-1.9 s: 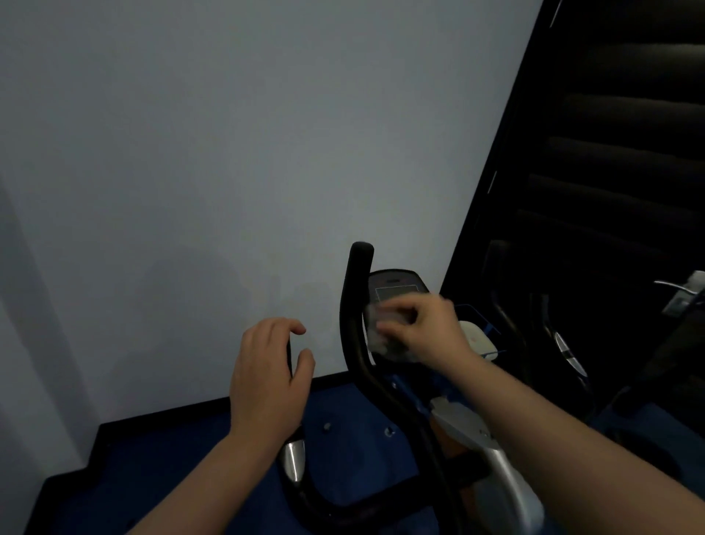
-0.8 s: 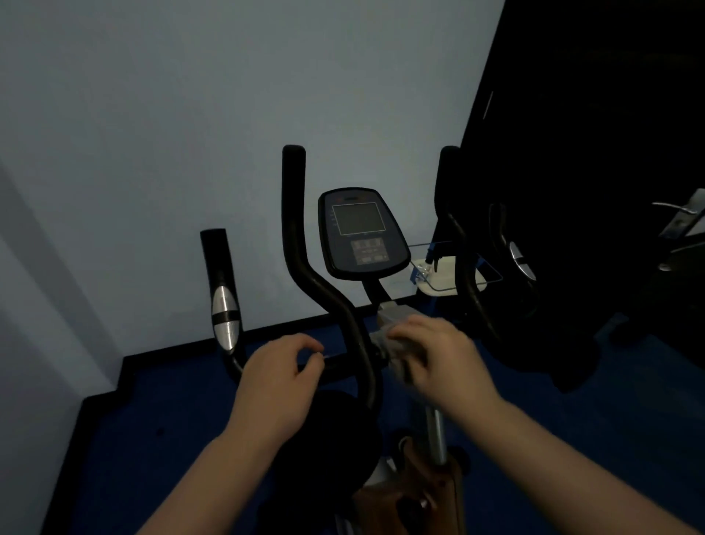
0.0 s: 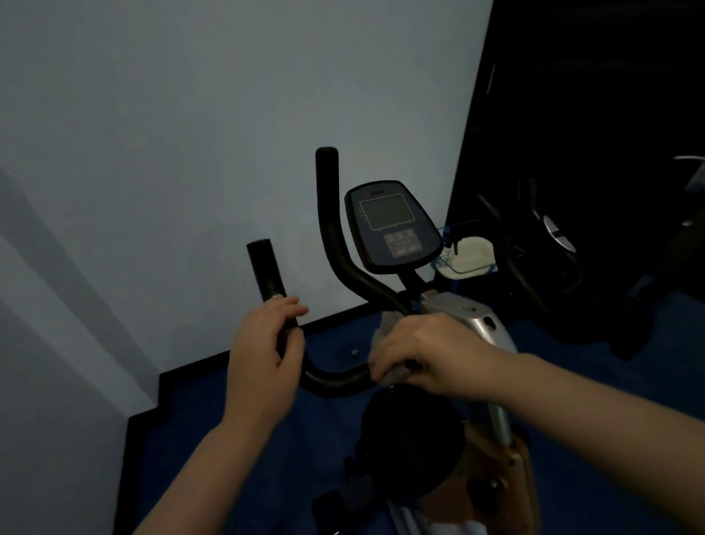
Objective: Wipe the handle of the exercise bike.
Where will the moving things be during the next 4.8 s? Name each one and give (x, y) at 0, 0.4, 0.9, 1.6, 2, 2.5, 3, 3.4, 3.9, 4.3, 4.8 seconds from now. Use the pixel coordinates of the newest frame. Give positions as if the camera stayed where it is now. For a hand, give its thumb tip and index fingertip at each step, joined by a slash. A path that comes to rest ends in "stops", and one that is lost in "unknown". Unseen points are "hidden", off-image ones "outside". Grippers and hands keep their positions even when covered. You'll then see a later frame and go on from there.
small grey cleaning cloth: (388, 344) (341, 373) (327, 375) (281, 336) (257, 247) (264, 249) (261, 245) (258, 277) (267, 323) (289, 378) (367, 382)
left hand: (295, 330)/(307, 310) (287, 340)/(303, 320) (265, 331)/(281, 304) (244, 283)/(247, 238) (222, 252)/(238, 225) (224, 253)/(236, 229) (219, 253)/(245, 230) (247, 251)/(280, 243) (280, 278)/(289, 275) (301, 316)/(289, 316) (310, 314)/(288, 321)
right hand: (393, 385)/(372, 373) (331, 401)/(323, 364) (318, 388)/(321, 345) (278, 338)/(286, 297) (249, 251)/(266, 218) (255, 240)/(256, 234) (252, 242)/(255, 230) (251, 276)/(266, 248) (252, 332)/(280, 305) (276, 372)/(305, 359) (363, 361)/(369, 366)

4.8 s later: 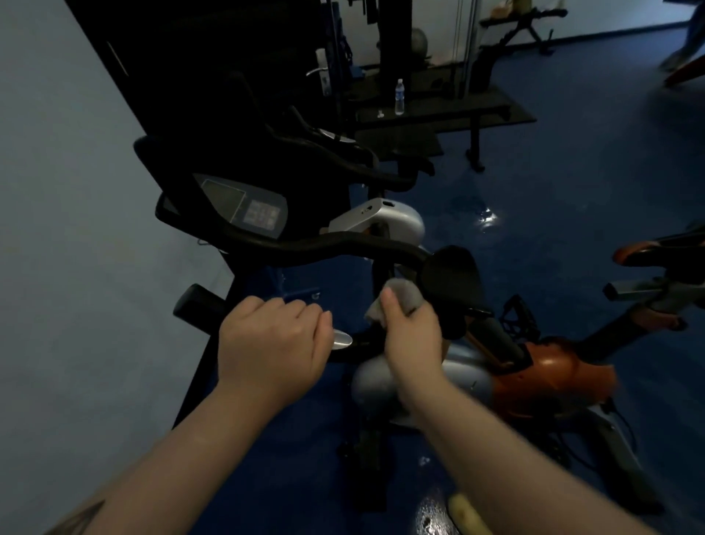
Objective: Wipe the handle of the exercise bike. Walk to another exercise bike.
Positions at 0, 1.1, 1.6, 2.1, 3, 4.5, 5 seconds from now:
small grey cleaning cloth: (397, 300) (390, 289) (395, 302) (331, 348) (220, 341) outside outside
left hand: (318, 301)/(297, 337) (317, 305)/(299, 339) (317, 304)/(300, 337) (287, 301)/(276, 306) (176, 360)/(164, 299) outside outside
right hand: (382, 289)/(379, 295) (380, 279)/(390, 262) (385, 293)/(394, 277) (317, 369)/(311, 319) (238, 368)/(203, 313) outside outside

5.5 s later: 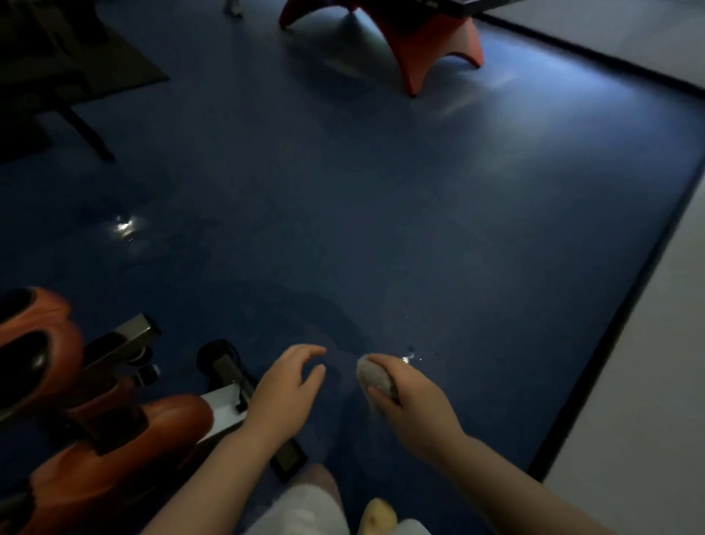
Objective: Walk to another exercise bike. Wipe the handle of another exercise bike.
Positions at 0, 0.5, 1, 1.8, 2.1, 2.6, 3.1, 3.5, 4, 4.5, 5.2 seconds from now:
small grey cleaning cloth: (374, 379) (340, 264) (332, 179) (172, 160) (107, 157) outside outside outside outside outside outside
left hand: (322, 364)/(327, 347) (283, 281)/(283, 274) (285, 191)/(283, 189) (138, 199)/(136, 201) (90, 200)/(88, 204) (8, 220)/(3, 226) outside outside outside outside unknown
right hand: (369, 385)/(367, 355) (340, 265)/(331, 249) (330, 179)/(324, 177) (170, 158)/(157, 161) (104, 156)/(92, 161) outside outside outside outside outside outside

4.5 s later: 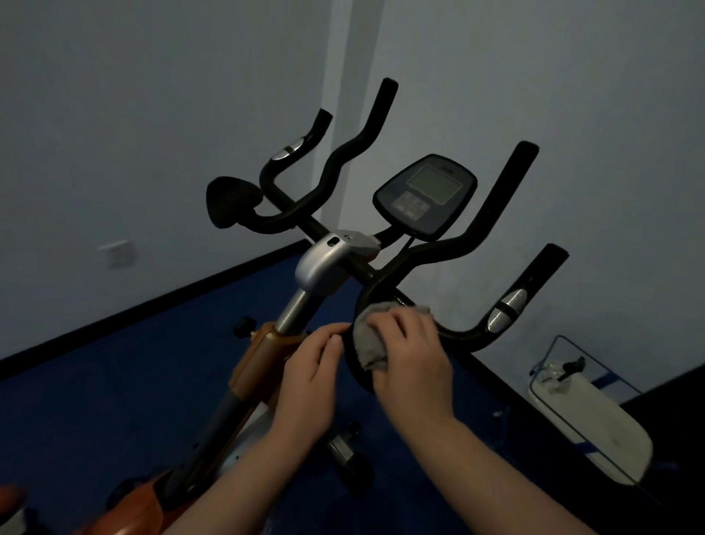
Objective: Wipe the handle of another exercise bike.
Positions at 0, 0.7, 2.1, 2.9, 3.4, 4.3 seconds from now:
small grey cleaning cloth: (376, 333) (392, 342) (393, 341) (415, 370) (440, 332) (408, 298)
left hand: (338, 335)/(358, 327) (376, 297)/(393, 305) (345, 320)/(372, 318) (381, 321)/(384, 302) (408, 310)/(403, 317) (404, 313)/(407, 314)
right hand: (374, 379)/(366, 331) (402, 362)/(384, 330) (386, 388)/(374, 342) (433, 380)/(416, 343) (435, 350)/(428, 319) (402, 296)/(395, 294)

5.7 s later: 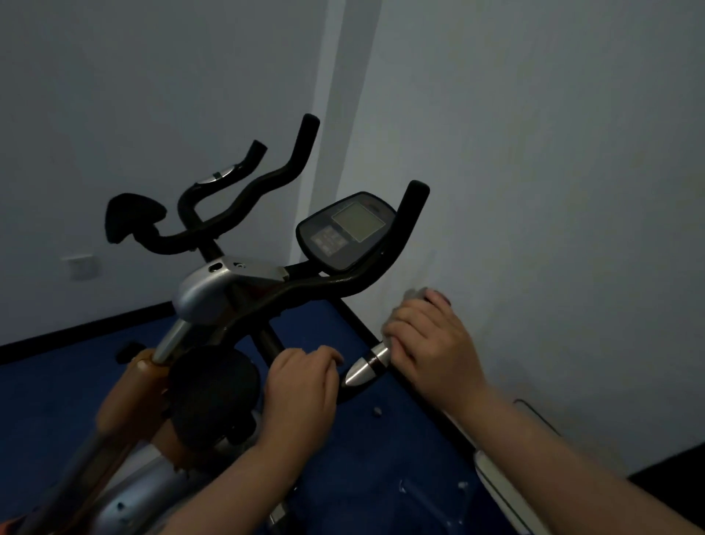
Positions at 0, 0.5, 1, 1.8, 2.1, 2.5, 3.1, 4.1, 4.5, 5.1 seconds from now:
small grey cleaning cloth: (412, 307) (408, 308) (404, 315) (287, 370) (282, 363) (282, 371) (397, 316) (478, 274) (317, 370) (279, 365)
left hand: (328, 361)/(338, 367) (327, 363)/(333, 370) (327, 364)/(333, 372) (209, 334)/(216, 333) (210, 334)/(218, 338) (236, 339)/(249, 328) (302, 337)/(310, 332) (298, 342)/(308, 342) (227, 335)/(232, 323) (201, 330)/(206, 331)
right hand: (397, 326)/(393, 325) (403, 288)/(405, 297) (392, 333)/(388, 333) (277, 367)/(289, 350) (267, 357)/(282, 353) (276, 378)/(277, 341) (390, 327)/(388, 329) (511, 264)/(495, 275) (299, 392)/(310, 363) (271, 365)/(285, 358)

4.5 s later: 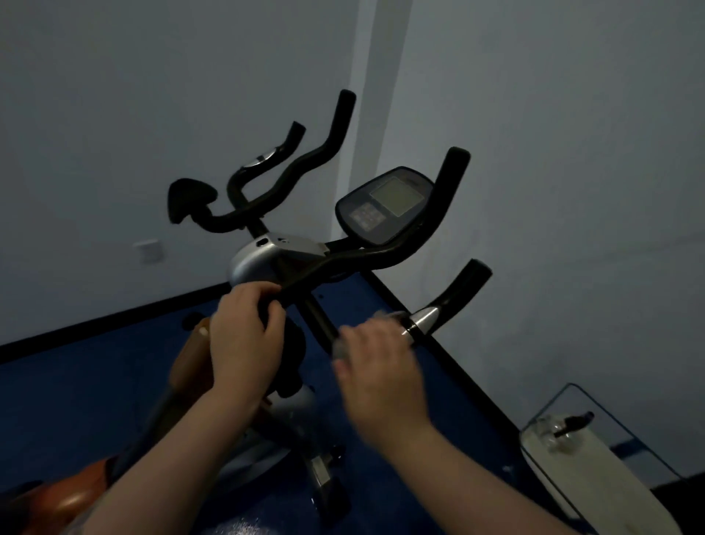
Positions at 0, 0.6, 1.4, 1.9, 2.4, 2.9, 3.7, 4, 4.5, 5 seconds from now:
small grey cleaning cloth: (358, 335) (323, 331) (291, 289) (274, 290) (309, 263) (359, 256) (418, 219) (384, 246) (370, 245) (347, 250)
left hand: (275, 301)/(280, 290) (252, 296)/(256, 297) (264, 324)/(255, 312) (269, 314)/(261, 301) (272, 299)/(265, 290) (281, 267)/(286, 269) (340, 243)/(345, 241) (330, 244)/(334, 243) (309, 258)/(314, 251) (298, 246)/(304, 248)
right hand: (341, 354)/(351, 329) (315, 330)/(328, 325) (288, 287)/(276, 281) (272, 293)/(265, 289) (311, 275)/(308, 275) (363, 248)/(357, 238) (410, 215)/(415, 209) (374, 251)/(373, 238) (361, 235)/(366, 226) (336, 244)/(342, 235)

